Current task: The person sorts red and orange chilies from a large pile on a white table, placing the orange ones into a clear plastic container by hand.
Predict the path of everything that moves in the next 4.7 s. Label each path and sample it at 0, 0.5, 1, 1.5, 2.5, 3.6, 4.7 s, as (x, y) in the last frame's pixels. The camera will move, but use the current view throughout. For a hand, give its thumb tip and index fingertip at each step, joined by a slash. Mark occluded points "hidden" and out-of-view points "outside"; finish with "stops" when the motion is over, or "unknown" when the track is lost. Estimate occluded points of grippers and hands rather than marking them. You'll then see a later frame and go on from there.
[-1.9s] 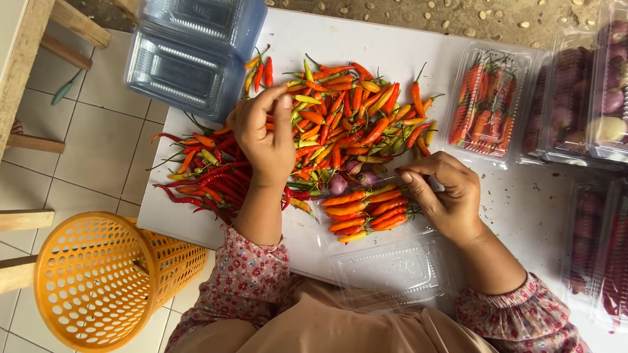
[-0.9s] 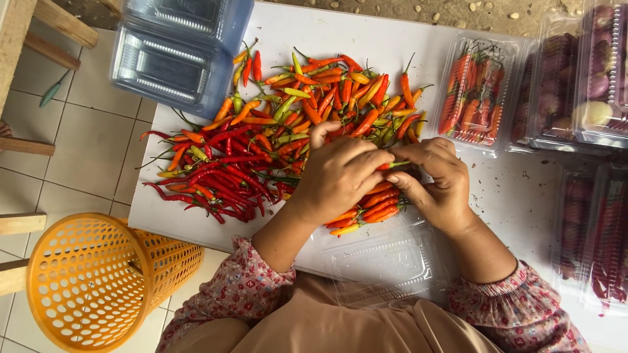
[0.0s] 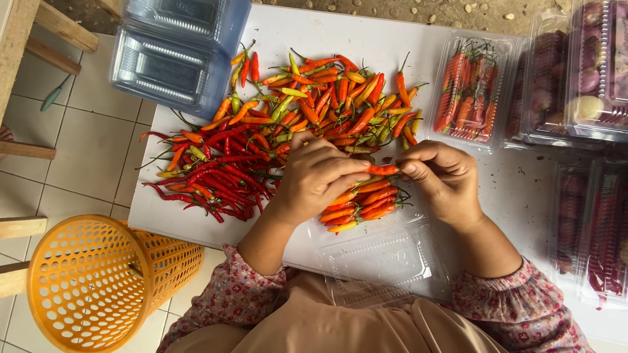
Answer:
red-orange chili: (384, 170) (376, 169) (376, 211) (388, 209) (380, 220) stops
slender orange chili: hidden hidden hidden hidden hidden (393, 167) (372, 188)
left hand: (369, 175)/(369, 165) (381, 182)/(380, 155) (375, 210)/(370, 202) (387, 220)/(382, 220) (285, 145)/(286, 130) (381, 194)/(376, 192) (379, 197)/(371, 185)
right hand: (404, 162)/(404, 166) (397, 168)/(401, 161) (380, 206)/(379, 182) (405, 178)/(401, 164) (392, 161)/(388, 160) (387, 177)/(385, 169) (379, 195)/(379, 179)

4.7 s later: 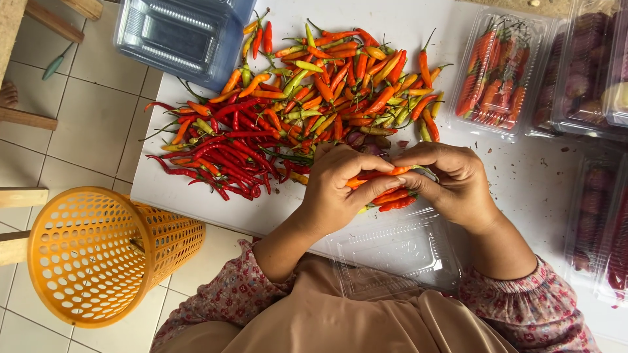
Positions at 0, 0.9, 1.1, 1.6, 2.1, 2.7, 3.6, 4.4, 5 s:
slender orange chili: (391, 172) (396, 146) (413, 153) (398, 137) (397, 147) (399, 137) (348, 197) stops
left hand: (399, 180)/(391, 167) (383, 155)/(389, 136) (391, 160)/(398, 150) (383, 143)/(379, 144) (394, 158)/(386, 135) (381, 145)/(378, 136) (338, 209)/(336, 197) (337, 196)/(333, 195) (323, 120)/(312, 122)
right hand: (396, 180)/(397, 162) (406, 155)/(414, 141) (395, 167)/(410, 142) (448, 129)/(447, 119) (412, 152)/(427, 142) (422, 141)/(434, 135) (369, 193)/(373, 194) (365, 200)/(369, 191) (395, 155)/(398, 144)

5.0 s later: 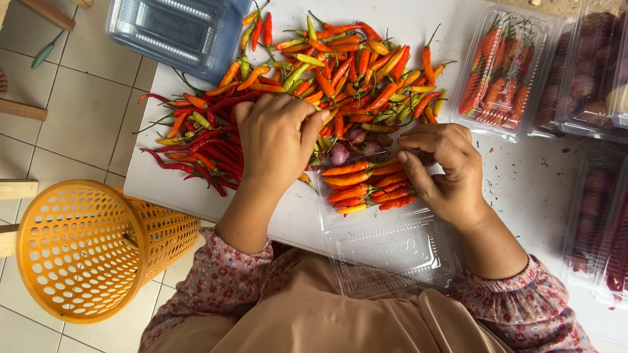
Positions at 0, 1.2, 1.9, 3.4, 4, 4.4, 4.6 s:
plump orange chili: hidden (411, 150) (416, 138) (395, 136) (403, 135) (410, 132) (396, 136)
left hand: (325, 115)/(313, 117) (413, 147)/(407, 147) (422, 154)/(420, 124) (403, 146)/(401, 127) (396, 133)/(402, 124) (393, 129)/(399, 121) (406, 148)/(407, 120)
right hand: (398, 152)/(401, 142) (407, 162)/(408, 140) (419, 155)/(434, 136) (409, 145)/(415, 130) (411, 145)/(416, 131) (415, 144)/(420, 129) (408, 149)/(417, 133)

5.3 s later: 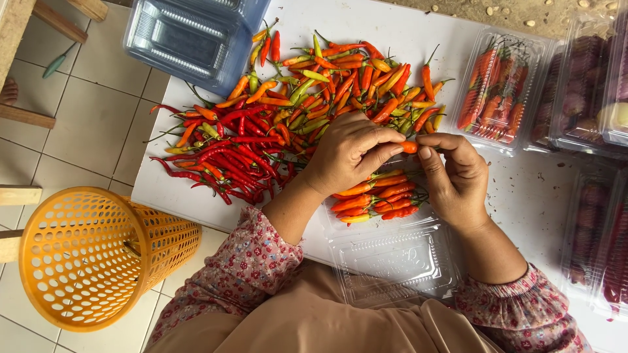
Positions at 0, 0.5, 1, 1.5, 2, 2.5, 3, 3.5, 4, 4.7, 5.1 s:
plump orange chili: (406, 147) (407, 146) (404, 150) (401, 155) (413, 148) (412, 147) (405, 150) (407, 151) (400, 164) (354, 220) (355, 220)
left hand: (401, 145)/(405, 138) (401, 143)/(406, 137) (404, 158)/(408, 145) (403, 161)/(404, 150) (399, 148)/(399, 144) (394, 134)/(405, 127) (407, 161)/(410, 132) (402, 157)/(408, 145) (393, 173)/(392, 169) (353, 228)/(347, 219) (355, 227)/(345, 220)
right hand: (425, 149)/(422, 140) (428, 147)/(422, 138) (406, 160)/(420, 139) (420, 152)/(421, 143) (431, 149)/(435, 142) (428, 149)/(433, 143) (420, 156)/(426, 146) (413, 158)/(418, 141) (399, 175)/(412, 162) (359, 224)/(362, 221) (362, 222)/(365, 219)

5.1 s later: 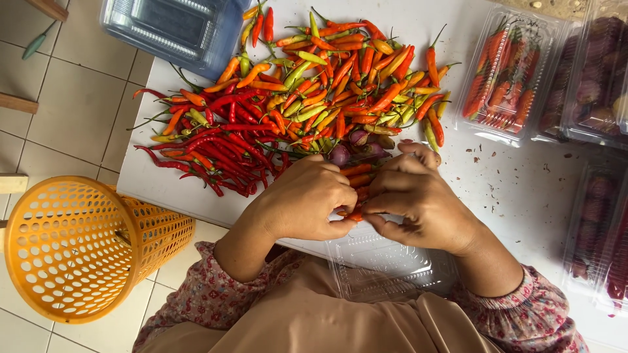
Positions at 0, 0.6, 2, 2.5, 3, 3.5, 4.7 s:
small red-orange chili: (341, 126) hidden (340, 116) (344, 108) (391, 153) (394, 139) (393, 146)
left hand: (354, 223)/(344, 215) (372, 126)/(383, 115) (344, 122)/(345, 99) (344, 115)/(347, 95) (390, 155)/(393, 151) (377, 139)/(377, 134) (389, 148)/(391, 132)
right hand: (362, 219)/(365, 215) (406, 152)/(407, 154) (399, 155)/(407, 149) (401, 154)/(408, 148) (388, 160)/(394, 140) (405, 148)/(403, 130) (399, 151)/(399, 138)

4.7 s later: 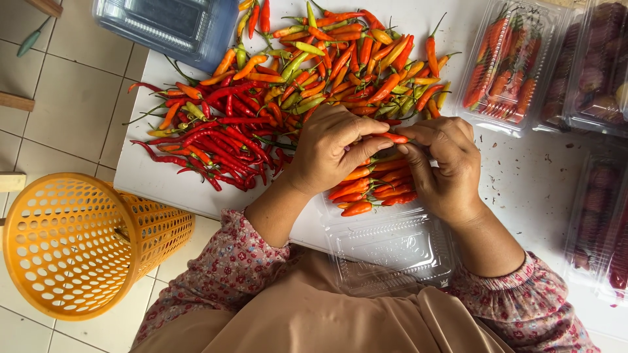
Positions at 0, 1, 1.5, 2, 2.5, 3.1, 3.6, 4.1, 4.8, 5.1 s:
left hand: (390, 140)/(392, 124) (392, 145)/(397, 137) (384, 138)/(391, 132) (393, 148)/(388, 133) (389, 141)/(394, 129) (394, 145)/(400, 115) (390, 141)/(401, 127) (392, 146)/(394, 139) (390, 147)/(392, 138) (384, 144)/(377, 133)
right hand: (400, 143)/(399, 130) (412, 141)/(407, 136) (404, 146)/(402, 133) (394, 148)/(397, 139) (401, 143)/(398, 125) (398, 147)/(398, 139) (407, 140)/(401, 126) (404, 145)/(405, 134) (403, 142)/(408, 129) (412, 136)/(418, 122)

